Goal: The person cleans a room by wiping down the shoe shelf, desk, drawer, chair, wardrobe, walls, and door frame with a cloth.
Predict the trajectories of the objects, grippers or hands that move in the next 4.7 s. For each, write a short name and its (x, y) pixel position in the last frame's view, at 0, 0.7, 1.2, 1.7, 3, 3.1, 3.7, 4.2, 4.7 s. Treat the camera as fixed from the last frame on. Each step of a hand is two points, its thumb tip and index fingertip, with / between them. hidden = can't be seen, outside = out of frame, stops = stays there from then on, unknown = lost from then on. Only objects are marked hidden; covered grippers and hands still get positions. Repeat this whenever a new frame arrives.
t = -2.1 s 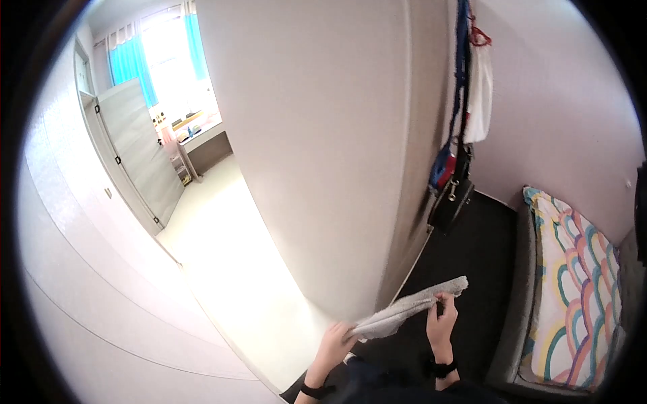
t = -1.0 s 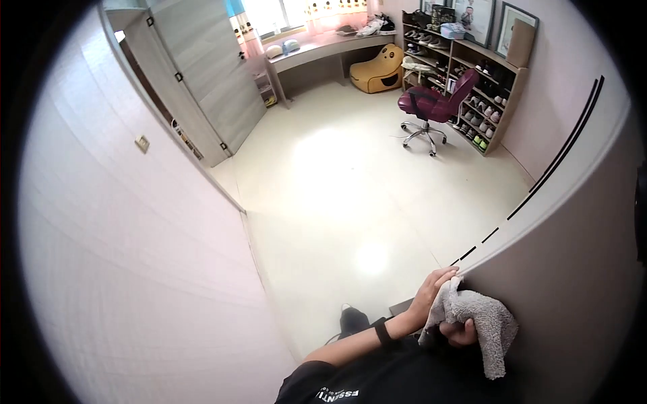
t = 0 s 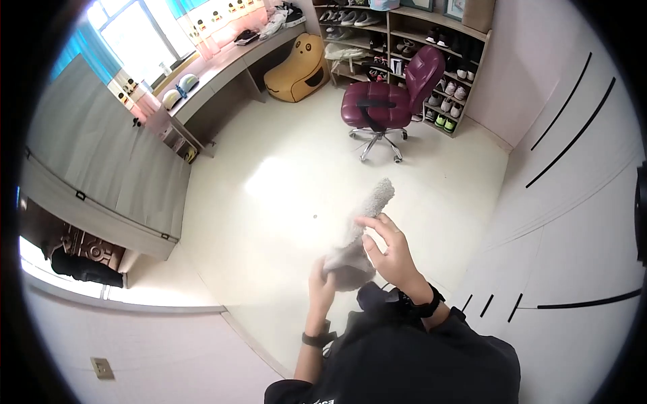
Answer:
light grey cleaning cloth: (356, 247) (337, 115) (355, 100) (319, 83) (354, 54) (367, 53) (424, 60) (469, 43) (463, 33)
left hand: (331, 272)/(330, 254) (325, 122)/(327, 124) (347, 101)/(347, 105) (311, 78)/(312, 83) (347, 57)/(347, 58) (359, 57)/(359, 58) (415, 63)/(415, 63) (462, 39)/(463, 38) (461, 24)/(461, 23)
right hand: (366, 239)/(360, 219) (357, 100)/(359, 92) (359, 102)/(369, 90) (321, 81)/(323, 83) (359, 51)/(358, 49) (372, 50)/(372, 47) (431, 59)/(432, 55) (477, 47)/(482, 43) (467, 30)/(472, 31)

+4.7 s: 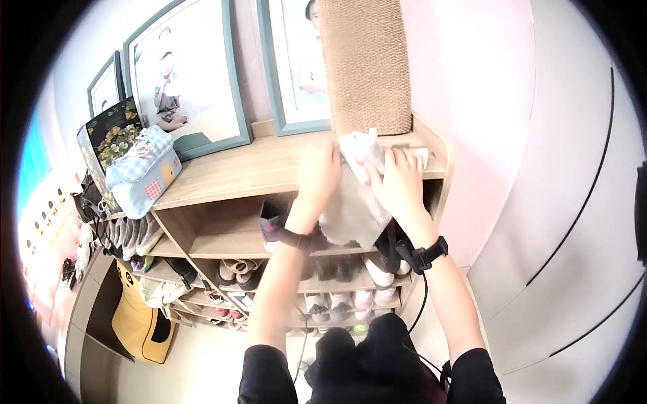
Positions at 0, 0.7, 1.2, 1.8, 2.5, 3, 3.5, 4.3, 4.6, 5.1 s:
light grey cleaning cloth: (357, 187) (218, 185) (208, 193) (281, 180) (366, 192) (318, 179) (215, 204) (191, 199) (231, 205) (321, 204)
left hand: (335, 151)/(334, 144) (210, 177)/(214, 168) (203, 179)/(203, 171) (278, 172)/(267, 150) (354, 158)/(348, 139) (300, 162)/(300, 158) (206, 180)/(203, 167) (189, 191)/(180, 179) (223, 192)/(216, 174) (314, 179)/(309, 157)
right hand: (371, 165)/(387, 159) (214, 179)/(231, 170) (208, 179)/(226, 166) (282, 168)/(293, 168) (370, 166)/(388, 162) (325, 174)/(336, 167) (214, 179)/(228, 179) (190, 189)/(203, 180) (226, 181)/(239, 180) (326, 183)/(339, 176)

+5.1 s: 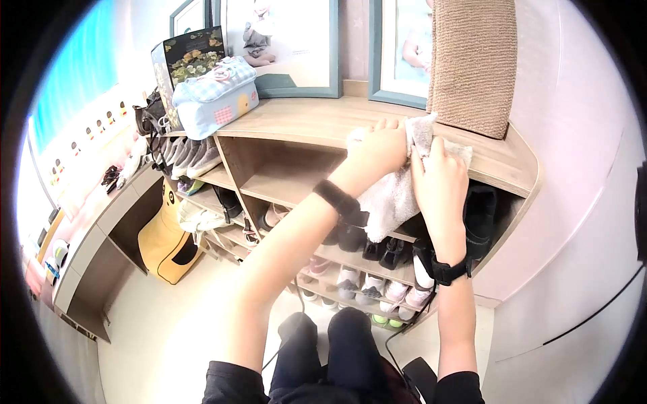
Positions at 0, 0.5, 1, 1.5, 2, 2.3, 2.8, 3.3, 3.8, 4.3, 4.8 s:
light grey cleaning cloth: (402, 177) (478, 191) (457, 176) (321, 149) (312, 152) (295, 147) (286, 205) (289, 189) (291, 193) (288, 194) (280, 191)
left hand: (401, 149)/(402, 126) (479, 159)/(478, 145) (454, 150)/(451, 143) (316, 124)/(319, 126) (306, 127)/(306, 123) (275, 158)/(268, 143) (283, 170)/(284, 163) (284, 162)/(286, 157) (284, 178)/(279, 166) (282, 186)/(276, 173) (269, 181)/(263, 171)
right hand: (416, 156)/(432, 153) (500, 174)/(513, 167) (467, 169)/(479, 162) (329, 135)/(338, 121) (316, 136)/(325, 126) (289, 168)/(290, 142) (282, 185)/(289, 178) (286, 180)/(290, 173) (290, 187)/(293, 177) (288, 190)/(292, 180) (276, 185)/(280, 179)

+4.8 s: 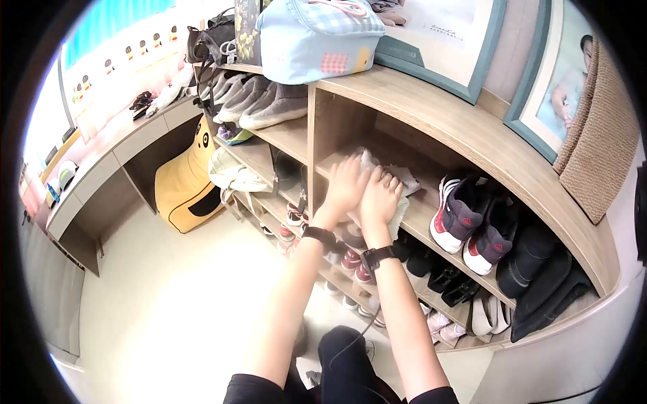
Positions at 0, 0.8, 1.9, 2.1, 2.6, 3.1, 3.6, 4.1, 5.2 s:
light grey cleaning cloth: (376, 190) (357, 179) (564, 322) (595, 324) (547, 244) (525, 222) (432, 158) (413, 135) (361, 85)
left hand: (368, 173)/(359, 155) (346, 161)/(339, 145) (551, 313)/(571, 286) (602, 296)/(620, 280) (562, 183)/(563, 174) (546, 175)/(542, 159) (455, 111)/(448, 100) (418, 96)/(413, 93) (377, 70)/(379, 59)
right hand: (374, 180)/(381, 175) (352, 167)/(360, 163) (562, 336)/(593, 311) unknown

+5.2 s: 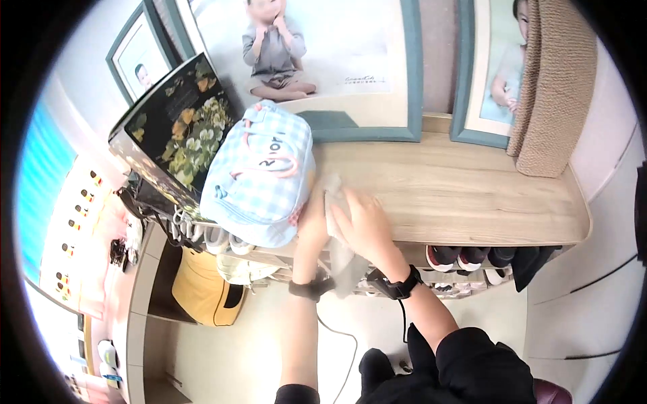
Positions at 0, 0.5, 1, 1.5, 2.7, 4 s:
light grey cleaning cloth: (340, 237) (409, 221) (538, 220) (552, 221) (366, 210) (486, 213)
left hand: (338, 203)/(329, 179) (397, 200)/(381, 180) (529, 217)/(531, 195) (541, 229)/(551, 204) (365, 209)/(349, 181) (478, 224)/(476, 189)
right hand: (335, 208)/(344, 195) (419, 213)/(425, 195) (539, 220)/(539, 208) (553, 224)/(557, 215) (365, 199)/(370, 185) (491, 206)/(498, 194)

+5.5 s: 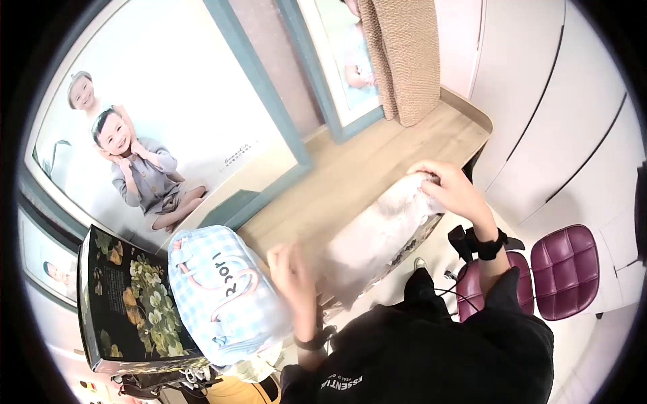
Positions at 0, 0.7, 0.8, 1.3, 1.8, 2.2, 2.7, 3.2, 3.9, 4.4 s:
light grey cleaning cloth: (376, 234) (364, 170) (340, 177) (317, 193) (364, 192) (424, 147) (447, 128) (356, 207) (305, 372) outside
left hand: (295, 251)/(295, 240) (300, 221)/(295, 199) (277, 216)/(268, 196) (333, 244)/(312, 224) (375, 253)/(356, 228) (445, 200)/(430, 170) (461, 176)/(454, 149) (376, 265)/(368, 243) (305, 398)/(290, 387) outside
right hand: (426, 186)/(414, 177) (394, 87)/(377, 77) (382, 81)/(365, 69) (324, 233)/(320, 204) (379, 220)/(384, 194) (432, 158)/(440, 139) (457, 135)/(472, 126) (377, 214)/(379, 192) (336, 387)/(302, 364) outside

